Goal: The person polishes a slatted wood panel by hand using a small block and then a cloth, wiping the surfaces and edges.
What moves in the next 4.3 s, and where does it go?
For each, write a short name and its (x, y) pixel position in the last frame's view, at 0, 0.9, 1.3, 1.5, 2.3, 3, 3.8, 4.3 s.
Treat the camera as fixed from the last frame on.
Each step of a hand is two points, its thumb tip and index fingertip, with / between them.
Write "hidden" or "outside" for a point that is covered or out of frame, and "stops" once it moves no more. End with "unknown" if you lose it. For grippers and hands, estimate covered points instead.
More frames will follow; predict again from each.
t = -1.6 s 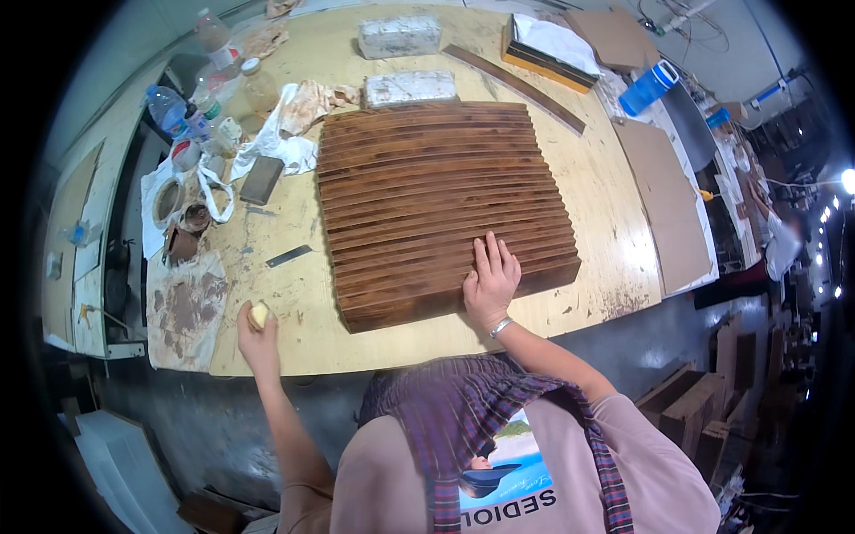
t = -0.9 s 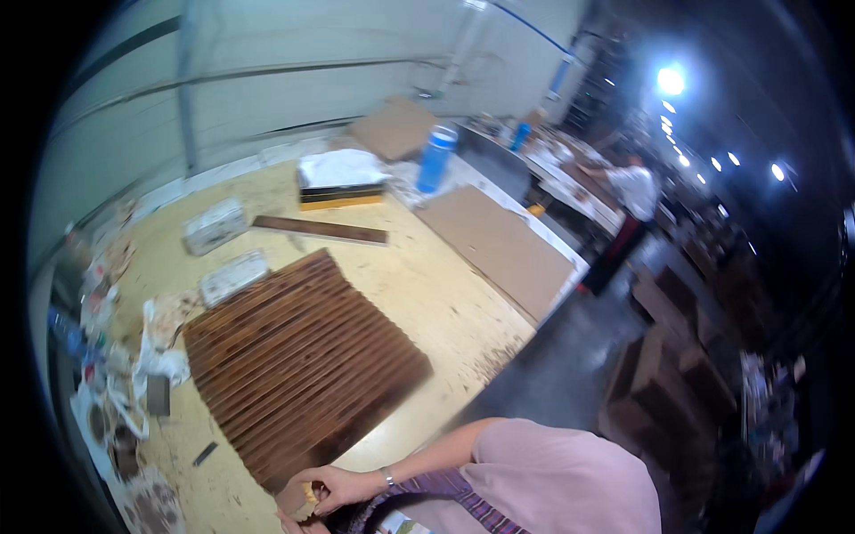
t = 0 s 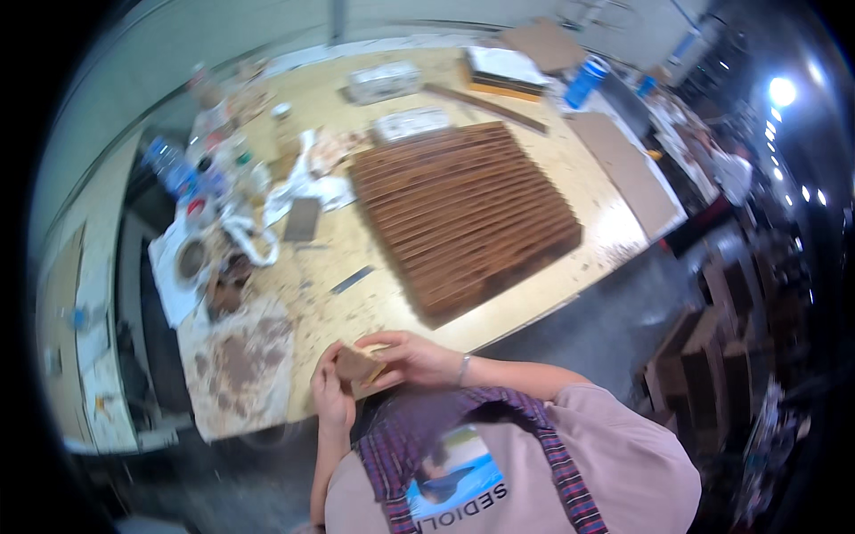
yellow sponge with brown-stained face: (358, 366) (306, 335) (323, 314) (324, 310) (305, 309) stops
left hand: (322, 363)/(332, 347) (210, 312)/(214, 311) (249, 370)/(244, 365) (286, 396)/(281, 390) (311, 349)/(291, 334) (309, 355)/(293, 338) (293, 363)/(294, 361) (328, 194)/(326, 181)
right hand: (374, 357)/(352, 344) (324, 331)/(306, 323) (342, 312)/(323, 306) (344, 309)/(325, 304) (320, 303)/(307, 301) (327, 296)/(322, 295) (363, 326)/(358, 326) (459, 347)/(456, 346)

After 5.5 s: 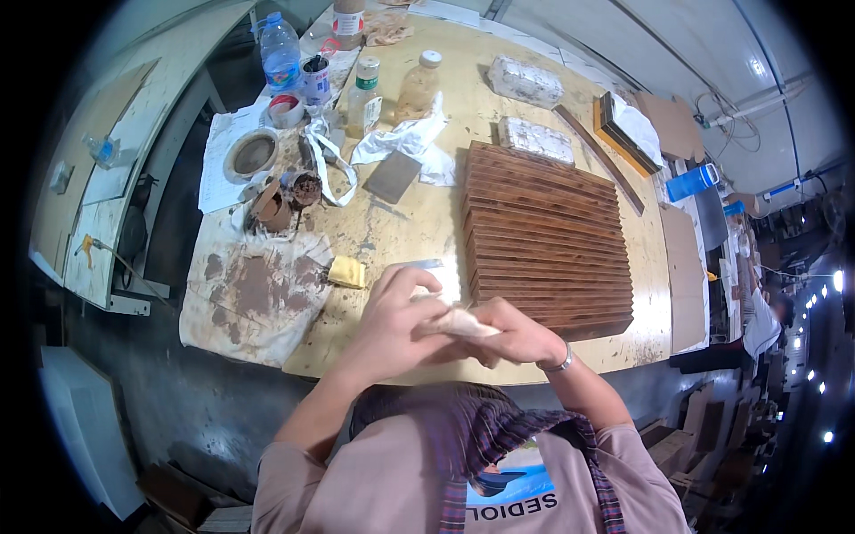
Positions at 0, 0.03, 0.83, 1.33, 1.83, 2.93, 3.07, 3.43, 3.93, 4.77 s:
cream rag with orange-brown stains: (457, 323) (453, 328) (230, 424) (227, 323) (260, 300) (260, 293) (257, 296) (245, 283) (241, 288) (257, 294)
left hand: (449, 337)/(451, 302) (439, 341)/(439, 312) (162, 398)/(161, 391) (163, 260)/(164, 253) (216, 219)/(214, 217) (251, 215)/(253, 218) (243, 221)/(244, 223) (267, 341)/(262, 329) (259, 353)/(255, 347) (225, 210)/(221, 201)
right hand: (453, 341)/(443, 340) (452, 338)/(441, 339) (282, 422)/(279, 415) (285, 299)/(286, 297) (307, 276)/(308, 272) (322, 290)/(325, 285) (323, 300)/(326, 296) (302, 305)/(292, 294) (306, 275)/(300, 267) (298, 284)/(288, 267)

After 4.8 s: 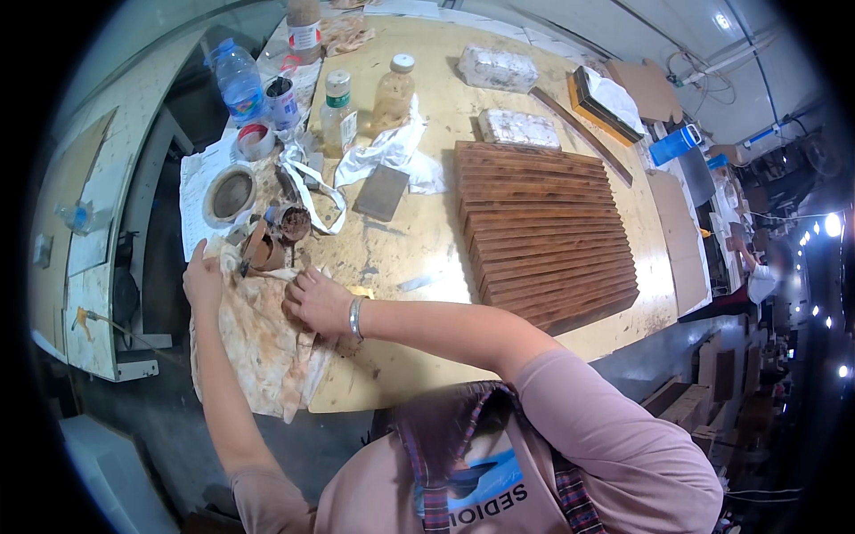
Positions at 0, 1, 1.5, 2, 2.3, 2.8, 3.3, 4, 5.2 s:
yellow sponge with brown-stained face: (361, 291) (356, 297) (353, 300) (328, 283) (299, 263) (285, 261) (281, 281) (301, 287) (238, 331)
flat stirring stick coated in brown paste: (254, 242) (242, 258) (243, 247) (243, 249) (243, 258) (238, 278) (260, 294) (253, 250) (254, 250)
left hand: (212, 258)/(207, 250) (221, 266)/(220, 266) (236, 252)/(232, 254) (237, 254)/(233, 258) (224, 261)/(224, 268) (226, 287)/(228, 291) (241, 308)/(244, 311) (231, 268)/(234, 270) (248, 349)/(234, 336)
right hand: (305, 320)/(290, 304) (323, 309)/(317, 305) (372, 298)/(356, 280) (336, 302)/(327, 274) (300, 287)/(299, 255) (289, 283)/(295, 252) (288, 300)/(286, 269) (308, 306)/(300, 272) (331, 352)/(304, 341)

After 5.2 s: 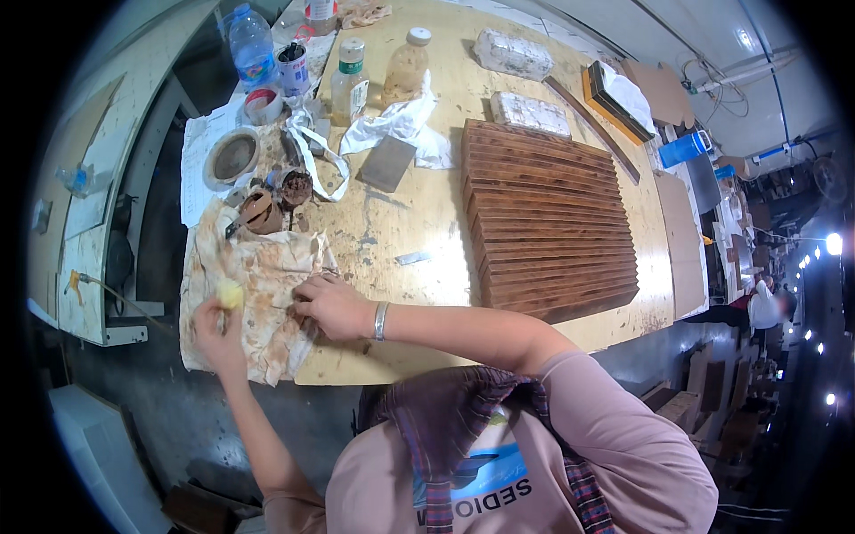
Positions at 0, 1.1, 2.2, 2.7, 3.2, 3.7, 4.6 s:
yellow sponge with brown-stained face: (230, 295) (237, 282) (214, 292) (224, 296) (305, 268) (215, 306) (218, 309)
left hand: (239, 315)/(226, 300) (242, 295)/(228, 272) (228, 306)/(206, 289) (210, 302)/(215, 286) (286, 272)/(286, 253) (214, 306)/(203, 297) (208, 311)/(199, 300)
right hand: (323, 323)/(297, 310) (316, 314)/(291, 287) (334, 356)/(305, 334) (462, 352)/(453, 331) (507, 344)/(505, 328) (579, 347)/(577, 340) (547, 357)/(544, 346)

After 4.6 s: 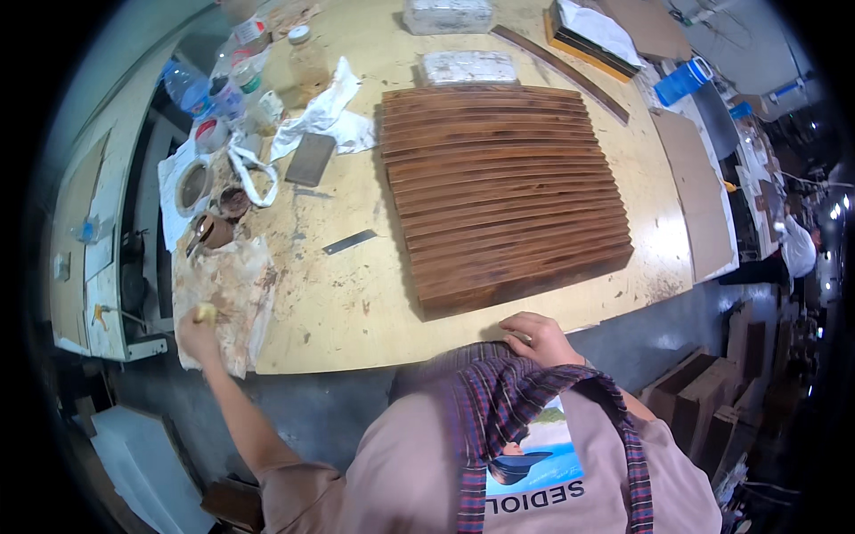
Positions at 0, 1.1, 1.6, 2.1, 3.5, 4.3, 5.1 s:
yellow sponge with brown-stained face: (204, 314) (479, 191) (603, 187) (568, 187) (600, 175) (413, 186) (390, 181)
left hand: (196, 317)/(188, 308) (478, 201)/(473, 172) (597, 196)/(606, 175) (562, 196)/(576, 172) (589, 181)/(604, 164) (412, 191)/(421, 162) (385, 191)/(392, 161)
right hand: (507, 338)/(504, 326) (596, 260)/(628, 233) (592, 252)/(604, 206) (590, 255)/(602, 207) (592, 255)/(603, 207) (590, 253)/(603, 206) (597, 254)/(607, 208)

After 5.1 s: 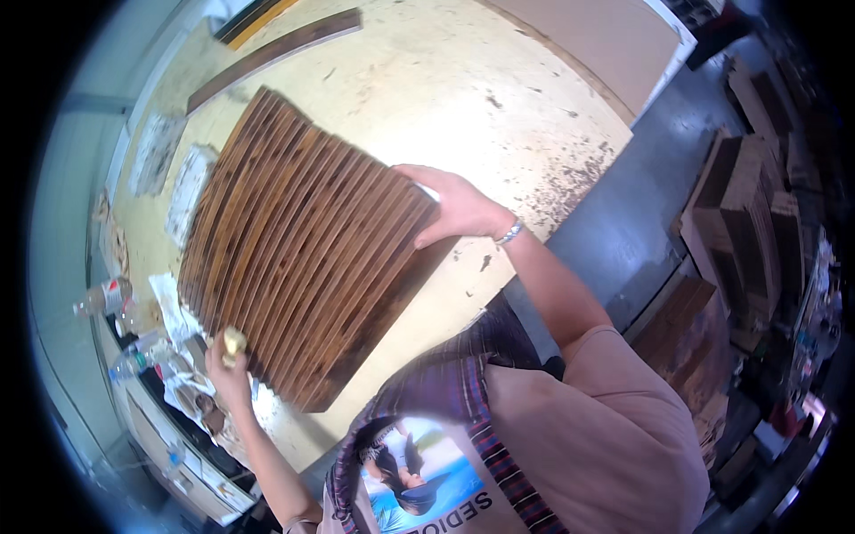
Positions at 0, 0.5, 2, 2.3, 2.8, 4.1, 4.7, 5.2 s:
yellow sponge with brown-stained face: (234, 343) (313, 291) (318, 267) (273, 237) (231, 309) (244, 283) (242, 340) (224, 259)
left hand: (237, 353)/(222, 332) (311, 310)/(292, 283) (299, 286)/(282, 263) (277, 250)/(256, 240) (220, 320)/(219, 303) (334, 387)/(310, 383) stops
right hand: (418, 243)/(395, 168) (422, 243)/(405, 163) (424, 239)/(407, 165) (425, 240)/(406, 166) (414, 223)/(400, 162) (253, 299)/(240, 285) (250, 336)/(235, 326) (232, 273)/(227, 259)

